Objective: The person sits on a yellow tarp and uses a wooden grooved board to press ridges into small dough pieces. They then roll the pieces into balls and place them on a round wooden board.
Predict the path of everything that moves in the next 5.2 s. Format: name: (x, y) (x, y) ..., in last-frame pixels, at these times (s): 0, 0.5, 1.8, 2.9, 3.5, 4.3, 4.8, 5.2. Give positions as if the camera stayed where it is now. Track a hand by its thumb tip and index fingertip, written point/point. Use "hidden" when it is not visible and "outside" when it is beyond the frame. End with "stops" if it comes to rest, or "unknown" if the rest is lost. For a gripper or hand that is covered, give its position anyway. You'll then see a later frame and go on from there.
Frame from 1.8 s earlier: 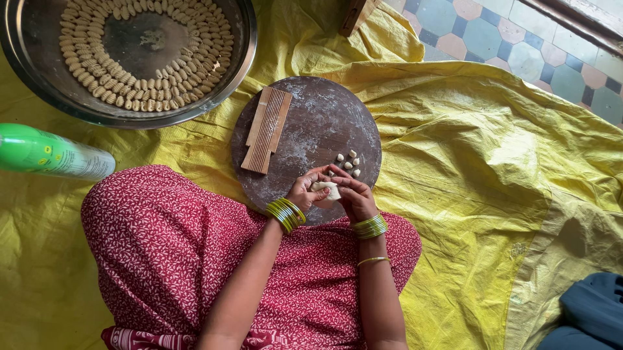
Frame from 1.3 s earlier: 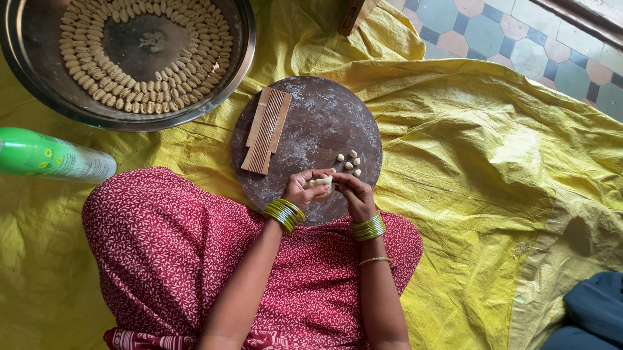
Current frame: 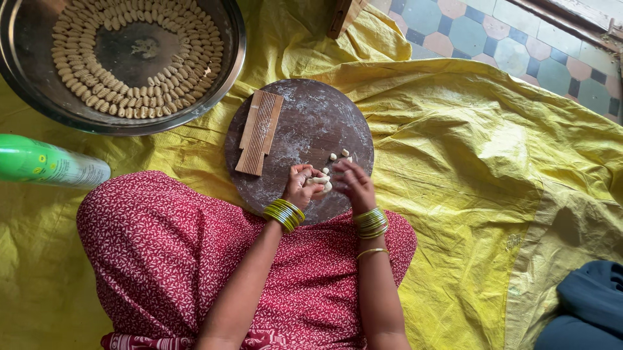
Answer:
lump of pale dough: (319, 182) (315, 189) (309, 199) (307, 186) (304, 186) (310, 186) (307, 184) (318, 196)
small dough ball: hidden hidden hidden (322, 179) (321, 179) (325, 179) (327, 179) (337, 175)
left hand: (320, 183)/(314, 170) (328, 186)/(316, 181) (324, 180)/(320, 181) (321, 184)/(320, 170) (317, 180)/(315, 175) (328, 186)/(321, 181) (324, 180)/(321, 176) (334, 185)/(331, 181)
right hand: (348, 169)/(344, 158) (330, 188)/(330, 181) (331, 179)/(336, 163) (324, 184)/(323, 176) (324, 186)/(326, 177) (326, 185)/(328, 177) (327, 186)/(329, 171) (338, 177)/(338, 168)

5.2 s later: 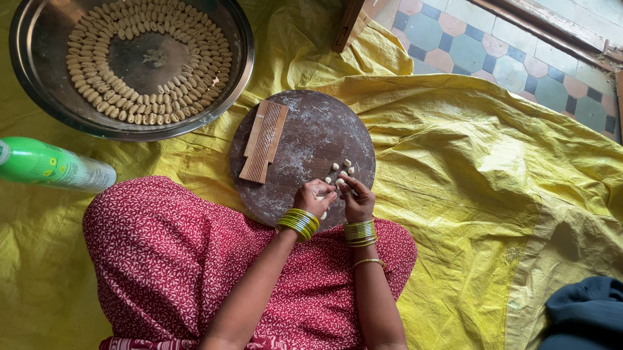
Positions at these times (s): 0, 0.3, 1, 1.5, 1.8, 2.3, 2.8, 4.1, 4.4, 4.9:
lump of pale dough: (320, 203) (310, 197) (318, 193) (320, 199) (311, 200) (307, 200) (302, 213) stops
small dough ball: (340, 183) (331, 185) (332, 179) (320, 171) (314, 171) hidden hidden (319, 197) (344, 175) (337, 184)
left hand: (336, 192)/(333, 188) (328, 182)/(322, 179) (334, 184)/(330, 181) (321, 175)/(325, 168) (314, 174)/(317, 168) (318, 196)/(319, 202) (317, 205)/(313, 206) (319, 188)/(320, 193) (310, 181)/(318, 195) (316, 185)/(314, 183)
right hand: (340, 184)/(340, 176) (334, 188)/(335, 177) (337, 185)/(338, 177) (325, 191)/(323, 174) (322, 192)/(315, 184) (319, 207)/(318, 191) (319, 211)/(321, 205) (317, 201)/(318, 188) (342, 181)/(337, 176) (339, 186)/(341, 178)

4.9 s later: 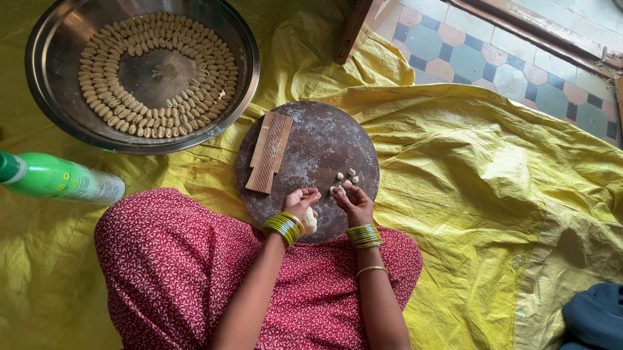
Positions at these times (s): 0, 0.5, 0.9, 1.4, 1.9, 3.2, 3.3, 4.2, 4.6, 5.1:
lump of pale dough: (310, 220) (309, 215) (313, 205) (319, 195) (312, 196) (316, 206) (312, 205) (310, 204) (312, 202) (308, 199)
small dough ball: (340, 192) (351, 190) (330, 170) stops
small dough piece: hidden hidden hidden hidden hidden (338, 196) (331, 199) (324, 200) (332, 198) (325, 189)
left hand: (319, 193)/(316, 192) (314, 193)/(310, 188) (320, 201)/(313, 179) (322, 197)/(316, 183) (319, 196)/(311, 188) (334, 200)/(322, 204) (330, 201)/(318, 196) (324, 203)/(324, 194) (331, 202)/(324, 197) (325, 191)/(317, 193)
right hand: (342, 194)/(343, 187) (350, 187)/(354, 176) (326, 204)/(322, 194) (326, 205)/(326, 192) (321, 209)/(324, 192) (340, 200)/(343, 195) (333, 204)/(336, 197) (328, 204)/(327, 196) (337, 198)/(334, 194) (335, 198)/(331, 189)

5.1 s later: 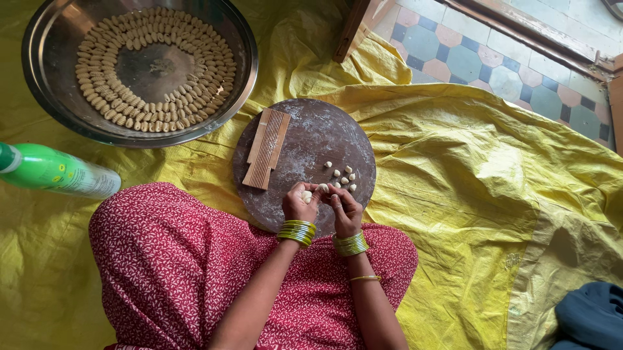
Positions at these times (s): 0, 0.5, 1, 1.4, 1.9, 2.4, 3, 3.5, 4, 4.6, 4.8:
lump of pale dough: (307, 197) (322, 208) (318, 202) (313, 198) (308, 208) (305, 213) (287, 226) (263, 237) (265, 232) (257, 219) (258, 218)
small dough piece: (323, 188) (341, 191) (337, 196) (326, 186) (323, 203) (328, 203) (333, 203) (327, 200) (305, 209) (276, 222) (277, 219)
left hand: (323, 190)/(316, 191) (335, 201)/(335, 197) (338, 201)/(334, 193) (328, 190)/(328, 189) (320, 208)/(319, 206) (321, 209)/(315, 207) (303, 215)/(302, 214) (270, 212)/(271, 214) (272, 207)/(274, 212) (273, 220)/(270, 217) (273, 219)/(270, 216)
right hand: (333, 197)/(329, 188) (341, 195)/(344, 185) (340, 201)/(343, 194) (332, 204)/(330, 192) (325, 211)/(321, 195) (320, 211)/(321, 203) (338, 206)/(336, 202) (331, 201)/(333, 193) (279, 218)/(281, 206) (273, 223)/(277, 219) (288, 216)/(290, 215)

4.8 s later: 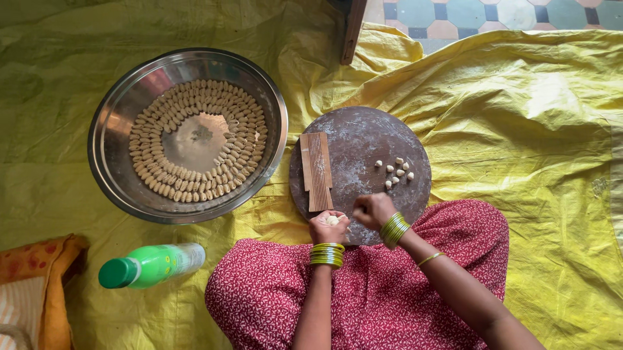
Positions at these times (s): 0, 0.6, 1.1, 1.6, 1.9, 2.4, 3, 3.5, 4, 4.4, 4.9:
lump of pale dough: (333, 222) (341, 229) (340, 224) (341, 216) (337, 215) (343, 226) (381, 263) (443, 322) (354, 230) (356, 226) (359, 228)
small dough piece: (350, 215) (349, 206) (348, 199) (352, 208) (349, 209) (384, 181) (406, 176) (403, 179) (380, 199) (368, 207) (369, 210)
left hand: (346, 216)/(342, 215) (338, 210)/(340, 213) (321, 207)/(339, 204) (342, 216)/(333, 198) (345, 213)/(333, 199) (348, 227)/(336, 200) (370, 243)/(384, 223) (438, 249)/(448, 220) (368, 212)/(361, 202) (366, 209)/(363, 208) (363, 209)/(363, 210)
right hand: (358, 209)/(358, 207) (355, 201)/(348, 195) (350, 199)/(351, 198) (358, 208)/(351, 200) (349, 215)/(345, 204) (381, 183)/(381, 179) (407, 178)/(405, 175) (404, 181)/(401, 178) (380, 203)/(377, 191) (375, 209)/(370, 203) (373, 210)/(366, 203)

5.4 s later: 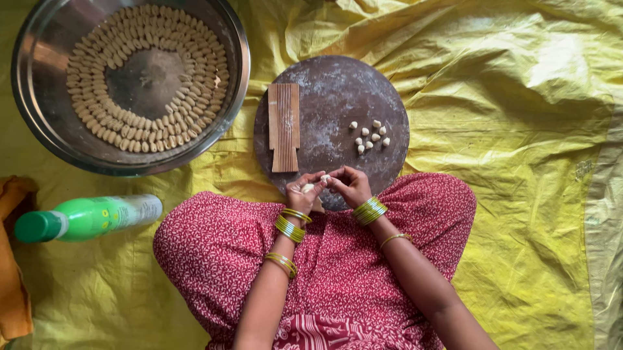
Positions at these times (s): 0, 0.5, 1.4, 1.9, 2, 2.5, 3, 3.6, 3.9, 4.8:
lump of pale dough: (312, 195) (331, 164) (344, 142) (347, 143) (349, 142) (352, 139) (360, 139) (336, 136) (335, 158) (334, 159)
small dough piece: (325, 179) (344, 146) (356, 136) (362, 131) (367, 130) (364, 128) (376, 125) (359, 138) (351, 144) hidden
left hand: (324, 183)/(323, 175) (343, 149)/(339, 146) (361, 131)/(355, 131) (365, 133)/(360, 122) (366, 134)/(361, 128) (366, 130)/(358, 129) (376, 129)/(371, 126) (354, 128)/(351, 125) (352, 145)/(347, 142) (349, 149)/(345, 147)
right hand: (330, 179)/(329, 176) (352, 153)/(349, 145) (365, 138)/(364, 132) (369, 136)/(368, 126) (372, 133)/(371, 124) (370, 134)/(371, 124) (378, 131)/(376, 124) (365, 139)/(363, 119) (354, 152)/(349, 138) (350, 157)/(351, 142)

